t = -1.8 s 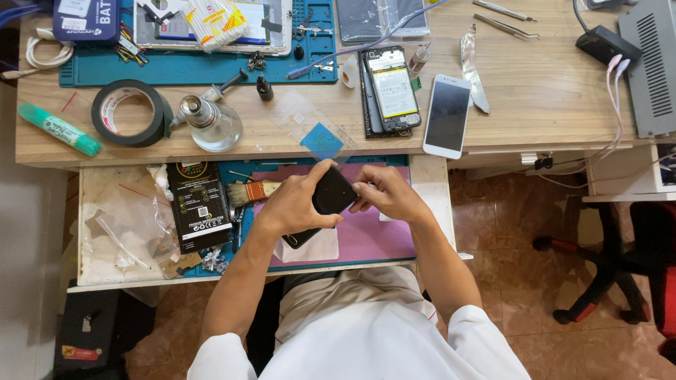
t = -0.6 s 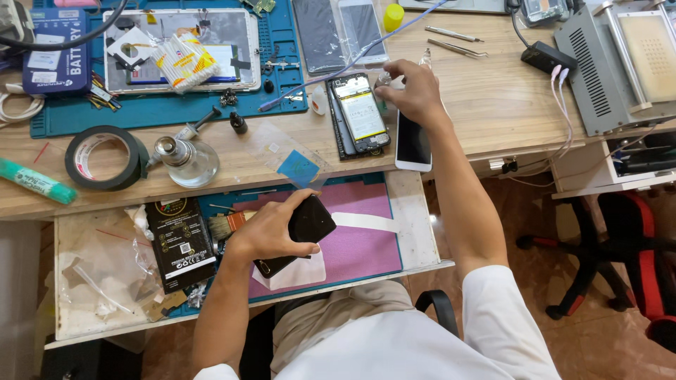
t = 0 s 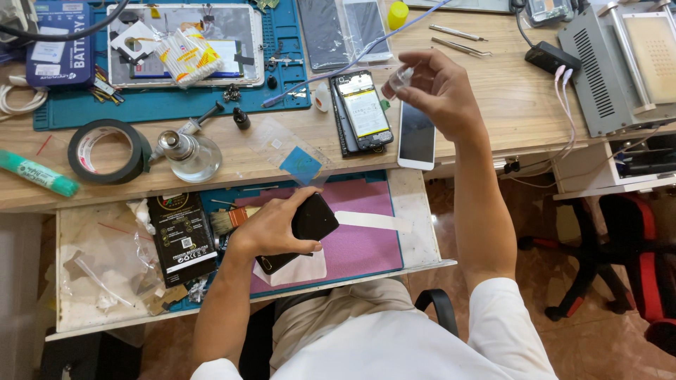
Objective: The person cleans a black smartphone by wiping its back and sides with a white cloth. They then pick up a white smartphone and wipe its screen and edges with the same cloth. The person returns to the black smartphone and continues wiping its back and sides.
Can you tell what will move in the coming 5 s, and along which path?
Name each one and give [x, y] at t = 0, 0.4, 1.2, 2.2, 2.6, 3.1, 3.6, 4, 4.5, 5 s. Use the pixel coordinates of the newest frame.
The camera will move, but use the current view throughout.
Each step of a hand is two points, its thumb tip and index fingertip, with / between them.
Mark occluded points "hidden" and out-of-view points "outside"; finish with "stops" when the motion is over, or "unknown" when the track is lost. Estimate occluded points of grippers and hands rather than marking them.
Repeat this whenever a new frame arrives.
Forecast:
black smartphone: [303, 228] [291, 224] [288, 226] [288, 227] [291, 227] [299, 229] [301, 229] [304, 230] [292, 215] [293, 214]
thin white strip: [373, 221] [373, 221] [373, 221] [373, 221] [327, 217] [331, 215] [336, 212] [333, 202] [336, 216] [330, 213]
small needle-tip bottle: [398, 81] [347, 203] [339, 208] [407, 77] stops
left hand: [318, 248]/[320, 194] [308, 245]/[306, 188] [305, 245]/[301, 188] [302, 248]/[301, 189] [304, 248]/[299, 198] [314, 251]/[308, 198] [316, 248]/[310, 196] [319, 250]/[314, 199] [315, 224]/[290, 180] [317, 220]/[291, 176]
right hand: [396, 94]/[401, 62] [352, 210]/[340, 197] [345, 214]/[327, 205] [400, 83]/[428, 47] [331, 216]/[330, 219] [331, 212]/[334, 219] [332, 209]/[335, 217] [336, 198]/[338, 206] [330, 206]/[330, 212] [327, 208]/[328, 214]

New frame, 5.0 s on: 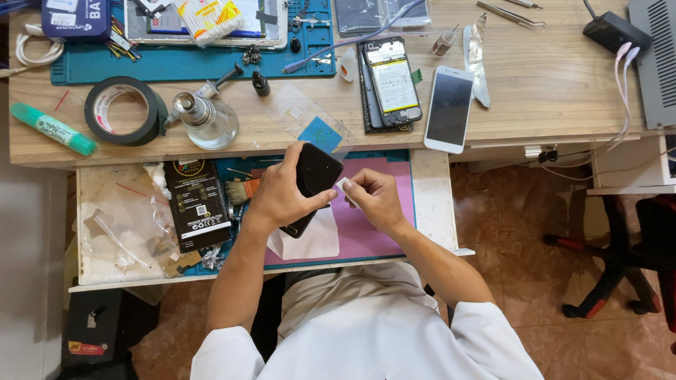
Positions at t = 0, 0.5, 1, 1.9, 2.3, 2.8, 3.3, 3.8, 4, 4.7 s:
black smartphone: [309, 187] [311, 185] [317, 186] [321, 198] [329, 201] [331, 203] [335, 214] [326, 217] [319, 187] [291, 170]
thin white strip: [348, 189] [346, 189] [367, 202] [351, 180] [353, 174] [351, 174] [355, 185] [374, 194] [394, 208] [362, 226]
left hand: [333, 195]/[309, 147] [337, 190]/[307, 143] [339, 199]/[315, 148] [335, 215]/[326, 166] [345, 220]/[338, 171] [343, 221]/[339, 173] [341, 234]/[344, 189] [339, 253]/[342, 170] [191, 198]/[268, 118] [221, 150]/[258, 113]
right hand: [345, 183]/[345, 190] [342, 182]/[342, 189] [351, 172]/[350, 180] [348, 176]/[350, 185] [352, 172]/[352, 180] [350, 170]/[351, 179] [351, 182]/[358, 189] [350, 204]/[352, 200] [367, 181]/[365, 178] [347, 186]/[343, 194]

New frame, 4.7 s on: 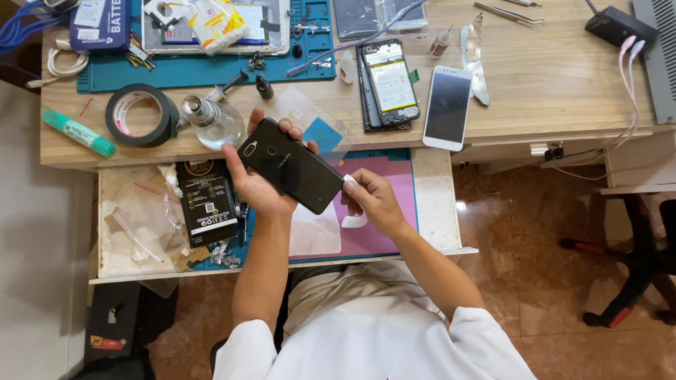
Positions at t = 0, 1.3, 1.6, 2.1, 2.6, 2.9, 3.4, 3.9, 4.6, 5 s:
black smartphone: [290, 166] [314, 181] [311, 176] [340, 145] [338, 144] [324, 149] [320, 155] [325, 161] [335, 166] [336, 166]
thin white strip: [354, 216] [367, 218] [359, 190] [380, 177] [378, 176] [363, 184] [357, 194] [369, 220] [370, 215] [368, 213]
left hand: [224, 147]/[259, 112] [265, 144]/[305, 124] [262, 140]/[301, 115] [318, 159]/[319, 160] [299, 157]/[313, 150] [331, 155]/[343, 148] [332, 164]/[329, 155] [338, 170]/[335, 158] [353, 178]/[350, 166] [352, 177]/[351, 168]
right hand: [346, 183]/[343, 190] [347, 183]/[350, 194] [339, 199]/[340, 185] [362, 177]/[366, 162] [359, 175]/[363, 161] [345, 181]/[349, 165] [352, 171]/[348, 184] [356, 168]/[354, 182] [364, 157]/[360, 173] [366, 154]/[360, 167]

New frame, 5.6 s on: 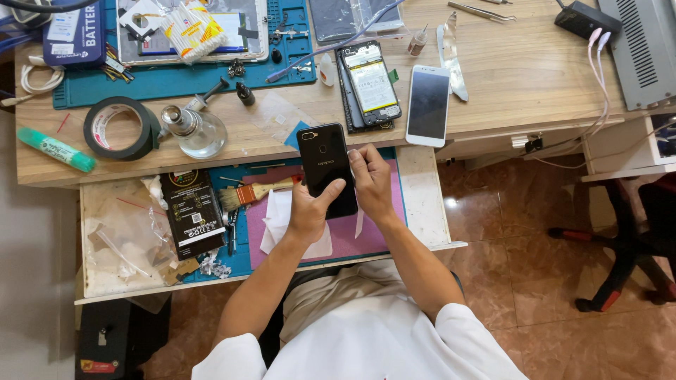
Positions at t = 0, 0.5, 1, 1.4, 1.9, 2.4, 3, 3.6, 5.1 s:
black smartphone: [326, 171] [312, 163] [309, 158] [308, 169] [299, 166] [299, 167] [301, 169] [307, 176] [312, 188]
thin white strip: [359, 213] [348, 184] [349, 167] [347, 173] [347, 169] [336, 164] [331, 157] [336, 166] [354, 216]
left hand: [343, 181]/[341, 169] [322, 168]/[323, 158] [291, 186]/[319, 157] [314, 209]/[325, 179] [304, 198]/[307, 166] [302, 199]/[305, 159] [321, 207]/[318, 171] [325, 218]/[322, 187] [294, 223]/[317, 188]
right hand: [353, 152]/[349, 166] [339, 170]/[341, 172] [343, 184]/[344, 171] [348, 190]/[344, 178] [347, 194]/[360, 166] [335, 203]/[338, 195] [327, 217]/[341, 164] [331, 231]/[340, 153] [337, 186]/[334, 177]

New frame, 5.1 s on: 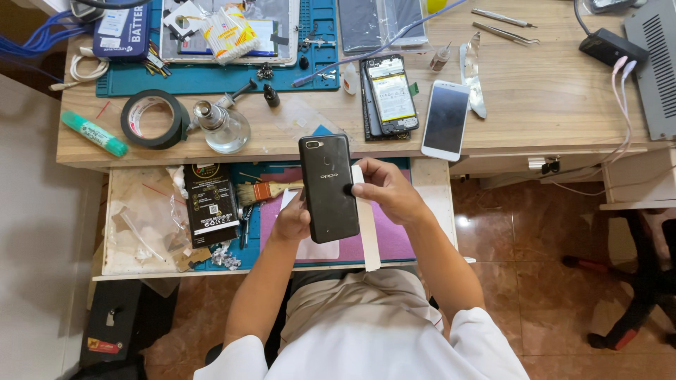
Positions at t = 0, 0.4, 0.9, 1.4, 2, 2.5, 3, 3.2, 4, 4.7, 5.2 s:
black smartphone: [328, 188] [342, 178] [349, 170] [354, 168] [347, 174] [340, 169] [338, 172] [342, 172] [345, 177] [350, 179] [351, 181]
thin white strip: [367, 218] [374, 210] [386, 201] [385, 197] [381, 198] [375, 188] [388, 196] [385, 199] [370, 203] [367, 192] [368, 187]
left hand: [309, 219]/[334, 188] [318, 203]/[338, 185] [323, 176]/[328, 170] [324, 174]/[321, 179] [318, 166]/[306, 141] [335, 151]/[315, 132] [364, 179]/[311, 121] [368, 180]/[322, 119] [369, 185]/[328, 125] [372, 187]/[334, 129] [372, 189]/[337, 131]
right hand: [352, 188]/[350, 179] [354, 177]/[355, 169] [361, 171]/[368, 167] [368, 168]/[373, 165] [355, 174]/[361, 167] [367, 163]/[365, 168] [363, 168]/[363, 173] [367, 165]/[364, 173] [368, 165]/[366, 174] [376, 161]/[371, 169] [378, 158]/[373, 166]

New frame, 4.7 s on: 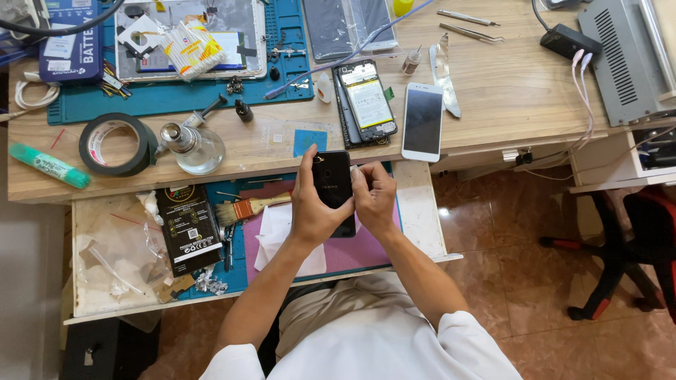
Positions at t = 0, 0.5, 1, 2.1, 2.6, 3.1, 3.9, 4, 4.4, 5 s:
black smartphone: [334, 192] [335, 195] [342, 200] [324, 200] [307, 200] [296, 207] stops
thin white strip: [356, 211] [356, 207] [369, 212] [382, 212] [340, 201] stops
small needle-tip bottle: [412, 61] [412, 61] [412, 61] [412, 61] [412, 61] [410, 76] [338, 180] [337, 179] [370, 142] [414, 62]
left hand: [357, 198]/[313, 143] [357, 200]/[316, 144] [363, 207]/[325, 149] [342, 212]/[322, 159] [327, 214]/[305, 154] [313, 221]/[297, 163] [307, 225]/[298, 163] stops
right hand: [358, 170]/[354, 179] [360, 167]/[355, 176] [360, 154]/[359, 163] [352, 174]/[355, 183] [423, 89]/[431, 71] [404, 82]/[411, 68] [344, 175]/[337, 176] [342, 175]/[337, 176] [371, 150]/[369, 132] [409, 65]/[434, 27]

